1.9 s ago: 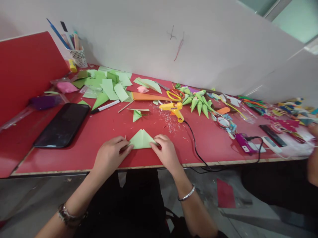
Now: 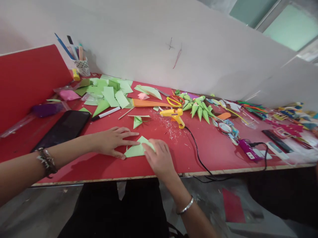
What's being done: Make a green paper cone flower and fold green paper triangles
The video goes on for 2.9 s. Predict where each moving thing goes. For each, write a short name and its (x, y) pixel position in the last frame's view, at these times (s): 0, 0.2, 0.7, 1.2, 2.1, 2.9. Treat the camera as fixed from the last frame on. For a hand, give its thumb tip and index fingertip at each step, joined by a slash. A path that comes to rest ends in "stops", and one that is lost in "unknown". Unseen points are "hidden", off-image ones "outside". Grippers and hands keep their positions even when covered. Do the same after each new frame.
light green folding paper: (139, 148) (143, 147) (142, 149) (143, 149) (147, 157) (143, 138)
left hand: (124, 157)/(139, 144) (124, 157)/(139, 144) (123, 159)/(140, 143) (121, 159)/(140, 144) (133, 156)/(143, 143) (121, 127)/(119, 135)
right hand: (145, 152)/(142, 145) (129, 173)/(128, 157) (156, 165)/(153, 154) (162, 159)/(158, 146) (146, 177)/(150, 167) (159, 131)/(156, 136)

